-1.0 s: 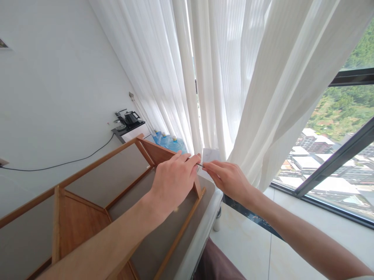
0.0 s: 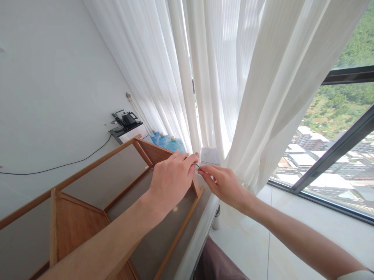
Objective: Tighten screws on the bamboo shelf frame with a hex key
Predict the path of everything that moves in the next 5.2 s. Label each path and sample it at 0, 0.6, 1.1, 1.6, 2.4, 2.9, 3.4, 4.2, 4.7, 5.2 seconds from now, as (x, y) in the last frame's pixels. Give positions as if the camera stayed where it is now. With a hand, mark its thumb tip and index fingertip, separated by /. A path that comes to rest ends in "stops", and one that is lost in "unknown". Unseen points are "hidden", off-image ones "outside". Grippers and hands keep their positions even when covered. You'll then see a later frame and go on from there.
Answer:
left hand: (192, 164)/(197, 161) (192, 163)/(196, 162) (192, 163)/(197, 162) (192, 164)/(197, 162) (191, 164)/(195, 162) (192, 164)/(196, 161) (191, 165)/(195, 163) (191, 164)/(188, 164) (192, 164)/(191, 161) (191, 165)/(191, 158)
right hand: (202, 173)/(202, 179) (205, 169)/(202, 171) (196, 171)/(194, 182) (200, 174)/(198, 181) (203, 171)/(202, 176) (197, 171)/(196, 183) (195, 176)/(192, 186) (203, 169)/(199, 174) (203, 170)/(199, 173) (197, 171)/(198, 181)

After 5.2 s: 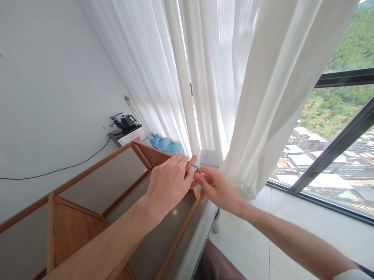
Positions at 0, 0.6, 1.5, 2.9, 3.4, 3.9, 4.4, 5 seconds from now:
right hand: (195, 174)/(196, 184) (196, 175)/(195, 180) (202, 173)/(198, 178) (196, 176)/(196, 185) (199, 176)/(198, 185) (199, 175)/(199, 187) (198, 177)/(198, 187) (204, 174)/(200, 180)

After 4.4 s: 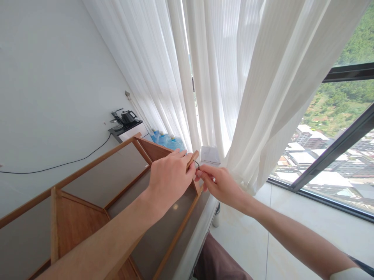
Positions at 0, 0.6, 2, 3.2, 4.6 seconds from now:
left hand: (190, 163)/(195, 157) (190, 162)/(194, 157) (191, 162)/(194, 160) (190, 163)/(192, 162) (190, 162)/(191, 165)

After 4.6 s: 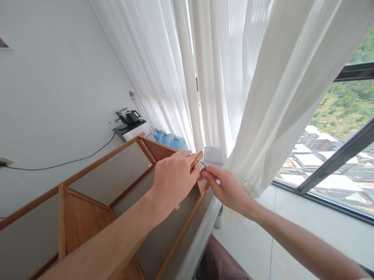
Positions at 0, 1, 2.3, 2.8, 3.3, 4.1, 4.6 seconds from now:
right hand: (204, 173)/(205, 183) (199, 171)/(198, 183) (209, 170)/(204, 174) (203, 171)/(204, 183) (203, 172)/(203, 183) (210, 168)/(206, 171) (209, 169)/(206, 175)

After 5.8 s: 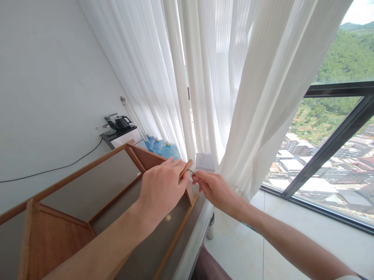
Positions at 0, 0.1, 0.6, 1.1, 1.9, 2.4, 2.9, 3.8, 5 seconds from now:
left hand: (184, 171)/(186, 168) (184, 171)/(186, 167) (184, 171)/(187, 168) (184, 171)/(186, 170) (185, 171)/(186, 171) (183, 171)/(187, 172) (183, 171)/(187, 170) (184, 171)/(185, 173) (183, 172)/(184, 175)
right hand: (199, 178)/(198, 187) (200, 177)/(198, 183) (201, 178)/(198, 186) (194, 180)/(195, 190) (192, 182)/(191, 194) (196, 180)/(196, 189) (199, 179)/(198, 186) (191, 181)/(188, 192) (200, 177)/(196, 183)

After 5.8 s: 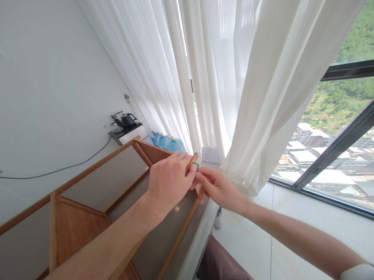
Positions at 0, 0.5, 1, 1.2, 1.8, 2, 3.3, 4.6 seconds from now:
right hand: (195, 173)/(194, 183) (197, 175)/(196, 186) (203, 172)/(202, 180) (205, 170)/(202, 174) (216, 164)/(205, 167) (214, 159)/(204, 163) (205, 169)/(201, 171) (209, 158)/(204, 160)

